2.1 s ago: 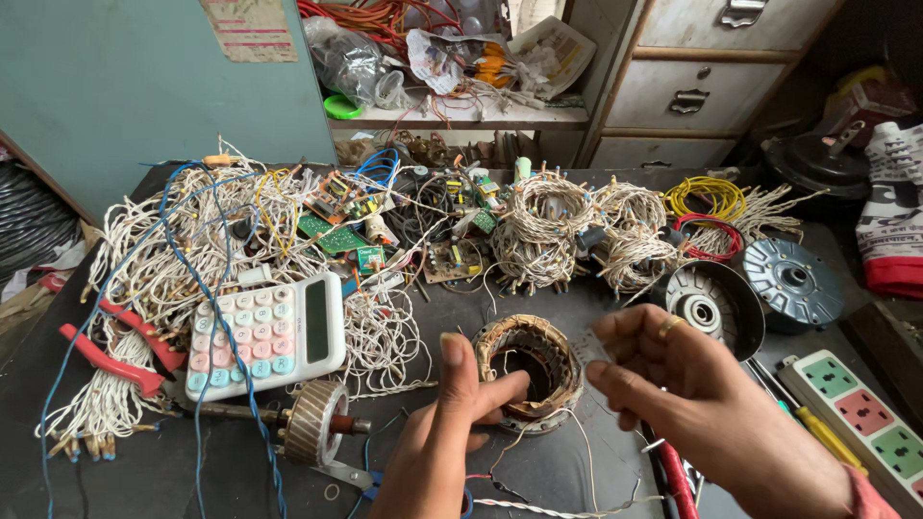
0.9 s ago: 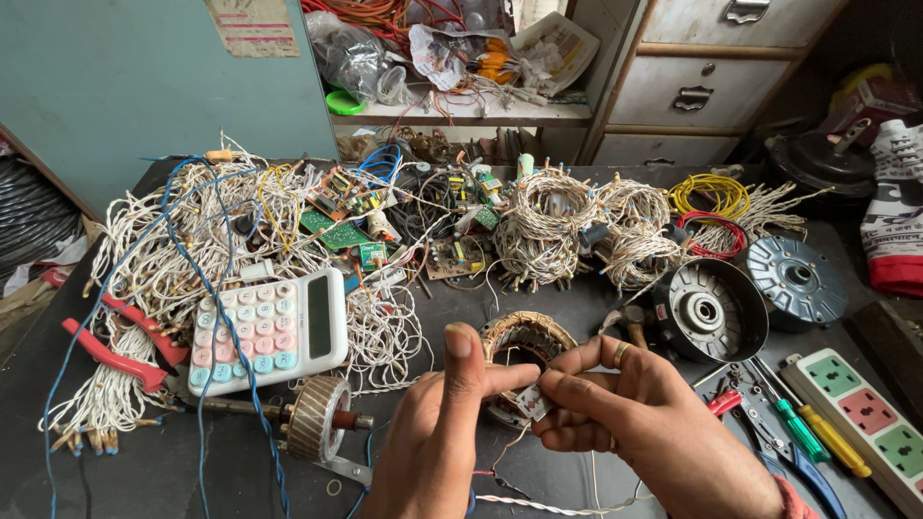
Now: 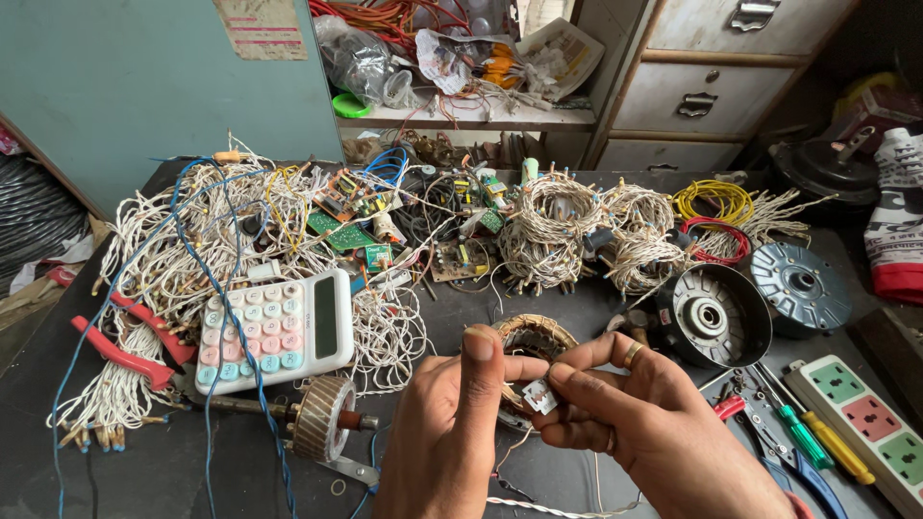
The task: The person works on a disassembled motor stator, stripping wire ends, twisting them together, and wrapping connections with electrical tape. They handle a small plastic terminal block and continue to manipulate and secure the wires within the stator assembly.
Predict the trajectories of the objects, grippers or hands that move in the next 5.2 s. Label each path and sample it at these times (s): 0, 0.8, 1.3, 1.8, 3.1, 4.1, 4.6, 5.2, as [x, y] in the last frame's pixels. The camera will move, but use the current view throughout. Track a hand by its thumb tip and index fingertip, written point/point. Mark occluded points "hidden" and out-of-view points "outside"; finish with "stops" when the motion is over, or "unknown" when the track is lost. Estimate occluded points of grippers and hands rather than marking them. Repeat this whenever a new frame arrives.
small metal razor blade: [539, 396] [599, 393] [548, 401] [547, 394] [574, 376] [586, 355] [592, 343] [635, 333]
thin white-sleeved stator lead wire: hidden [509, 381] hidden hidden hidden hidden hidden [515, 356]
left hand: [477, 337]/[531, 378] [453, 328]/[520, 358] [488, 344]/[535, 382] [506, 350]/[536, 377] [503, 343]/[537, 386] [542, 373]/[543, 440] [470, 358]/[525, 362] [542, 379]/[531, 373]
right hand: [571, 371]/[564, 373] [619, 357]/[617, 363] [573, 369]/[568, 375] [571, 366]/[570, 361] [580, 371]/[568, 363] [548, 375]/[539, 372] [610, 337]/[595, 326] [650, 340]/[637, 323]

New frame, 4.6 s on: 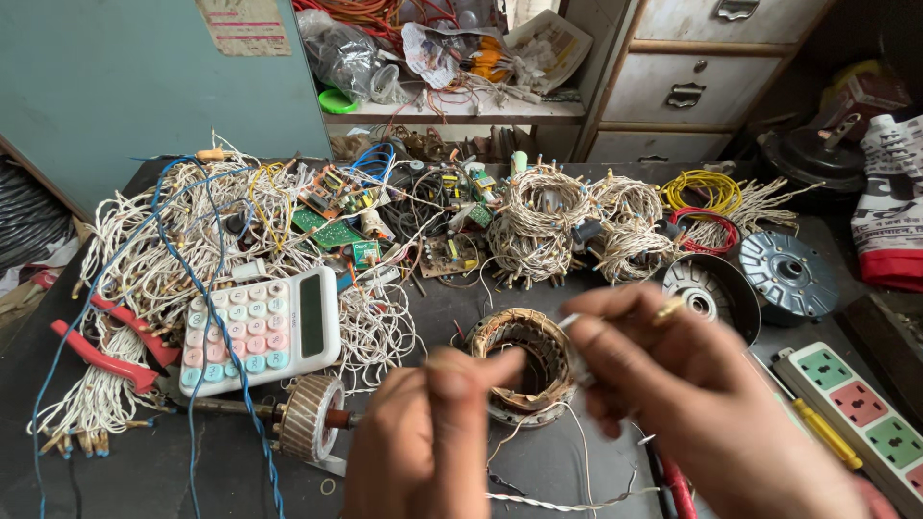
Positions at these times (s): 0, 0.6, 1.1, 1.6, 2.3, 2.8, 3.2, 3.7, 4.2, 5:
small metal razor blade: [574, 343] [618, 331] [602, 353] [575, 373] hidden hidden hidden hidden hidden [536, 407]
left hand: [446, 363]/[507, 364] [527, 380]/[517, 374] [529, 383]/[520, 374] [541, 390]/[521, 402] [531, 410]/[521, 405] [508, 394]/[502, 379] [529, 387]/[510, 376] [533, 392]/[520, 358] [537, 415]/[520, 365] [539, 430]/[487, 333]
right hand: [591, 337]/[577, 325] [633, 338]/[620, 321] [604, 362]/[591, 349] [584, 397]/[577, 358] [545, 377]/[550, 383] [569, 384]/[556, 403] [564, 384]/[553, 409] [567, 405]/[554, 420] [571, 402]/[559, 378] [546, 411]/[535, 388]

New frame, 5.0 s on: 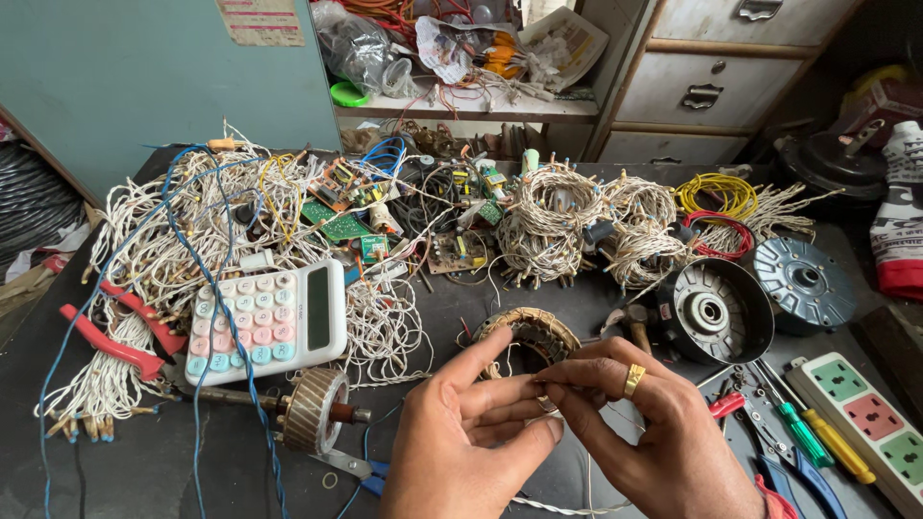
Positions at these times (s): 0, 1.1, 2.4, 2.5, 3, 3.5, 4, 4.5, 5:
small metal razor blade: [548, 401] [550, 409] [544, 404] [545, 404] [551, 393] [550, 402] [587, 362] [546, 385] [533, 395]
left hand: [552, 424]/[500, 325] [549, 436]/[486, 330] [542, 429]/[463, 336] [540, 432]/[457, 339] [540, 444]/[444, 340] [535, 465]/[433, 341] [540, 425]/[498, 370] [436, 336]/[467, 372] [384, 331]/[430, 376]
right hand: [558, 405]/[548, 382] [566, 418]/[563, 401] [559, 409]/[553, 389] [559, 413]/[554, 392] [564, 415]/[553, 396] [564, 423]/[557, 404] [606, 374]/[604, 363] [553, 410]/[556, 394] [535, 419]/[537, 406]

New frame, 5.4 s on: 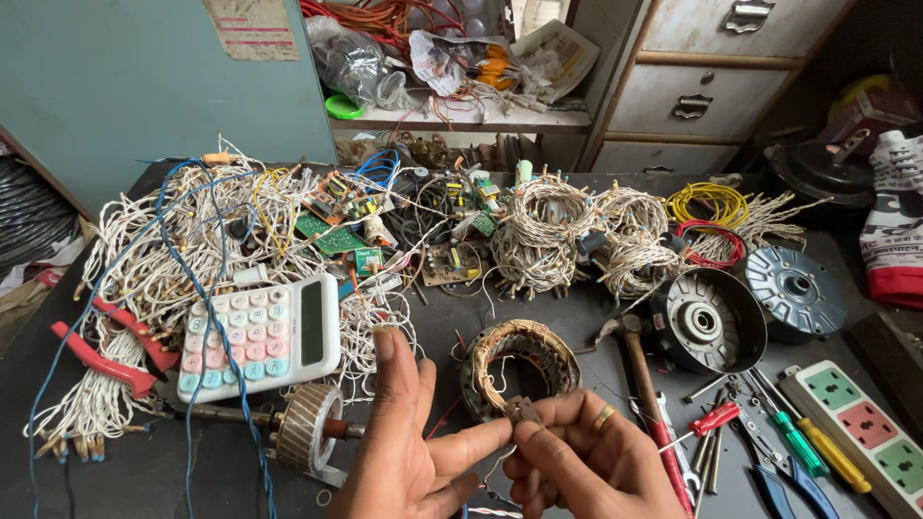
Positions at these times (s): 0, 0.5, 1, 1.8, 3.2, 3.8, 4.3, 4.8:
small metal razor blade: [522, 411] [520, 407] [567, 398] [521, 417] hidden hidden hidden hidden
left hand: [373, 345]/[414, 392] [355, 340]/[411, 387] [400, 352]/[436, 381] [378, 360]/[425, 363] [463, 385]/[442, 386] [566, 480]/[542, 421] [523, 449]/[523, 430] [493, 425]/[485, 414]
right hand: [529, 431]/[530, 426] [532, 430]/[525, 421] [577, 418]/[580, 409] [522, 428]/[524, 425] outside/[660, 515] [578, 486]/[568, 480] [574, 434]/[566, 427] [527, 430]/[513, 402]

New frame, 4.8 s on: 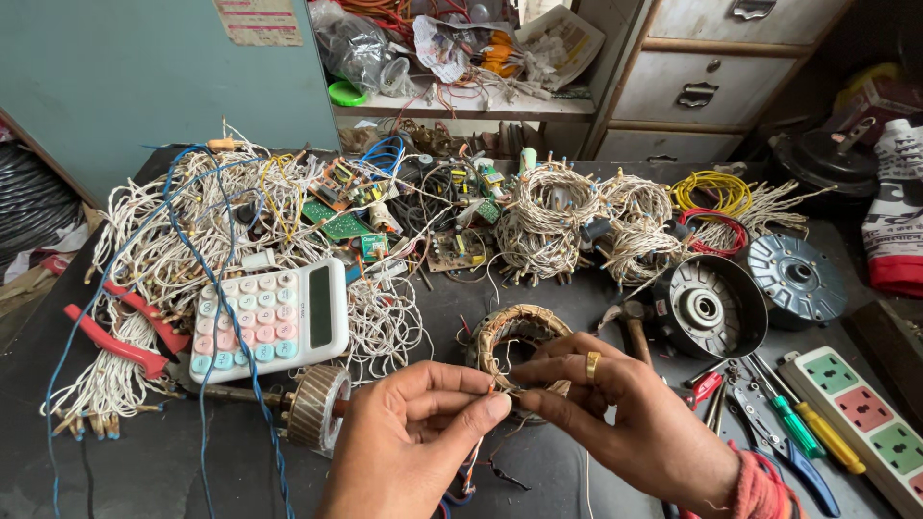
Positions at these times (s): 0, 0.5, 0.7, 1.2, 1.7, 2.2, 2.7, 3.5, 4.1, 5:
thin white-sleeved stator lead wire: [506, 363] [508, 361] [510, 357] [518, 358] [524, 368] [529, 368] [530, 366] [511, 359] stops
left hand: [497, 405]/[489, 395] [490, 376]/[489, 372] [498, 375]/[503, 368] [517, 379]/[519, 362] [517, 378]/[523, 364] [523, 380]/[526, 364] [521, 368]/[525, 365] [529, 385]/[512, 383] [530, 395]/[527, 384] [536, 395]/[535, 379]
right hand: [531, 409]/[517, 382] [561, 379]/[546, 378] [560, 382]/[545, 377] [549, 387]/[538, 376] [544, 387]/[533, 372] [549, 388]/[538, 368] [552, 386]/[538, 371] [561, 405]/[521, 372] [568, 404]/[540, 380] [567, 384]/[553, 396]

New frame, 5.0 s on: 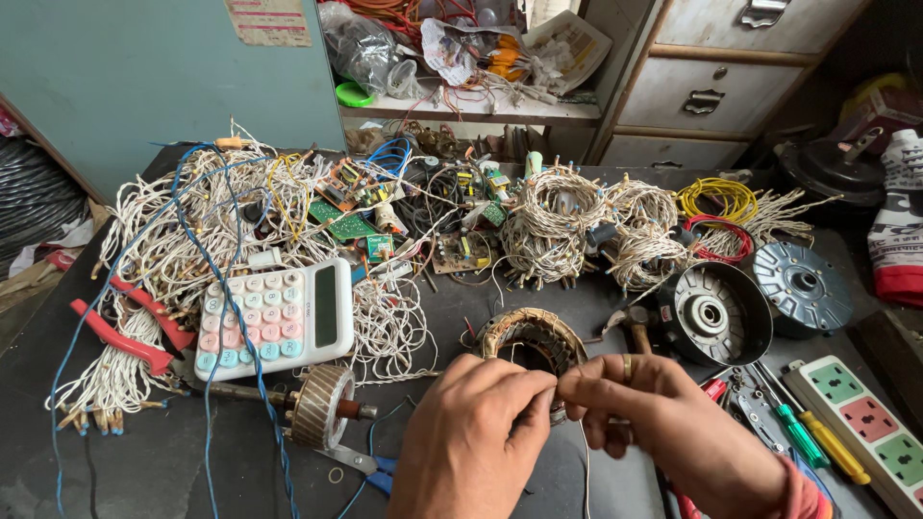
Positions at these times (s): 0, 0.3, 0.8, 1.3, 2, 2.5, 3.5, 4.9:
left hand: [545, 396]/[544, 380] [531, 383]/[529, 369] [530, 388]/[531, 374] [527, 379]/[528, 368] [529, 377]/[529, 367] [531, 379]/[531, 370] [524, 376]/[527, 360] [521, 381]/[524, 361]
right hand: [575, 386]/[561, 397] [576, 397]/[572, 352] [566, 401]/[553, 368] [582, 384]/[572, 372] [586, 373]/[557, 372] [567, 392]/[567, 370] [581, 393]/[580, 356] [564, 401]/[571, 352]

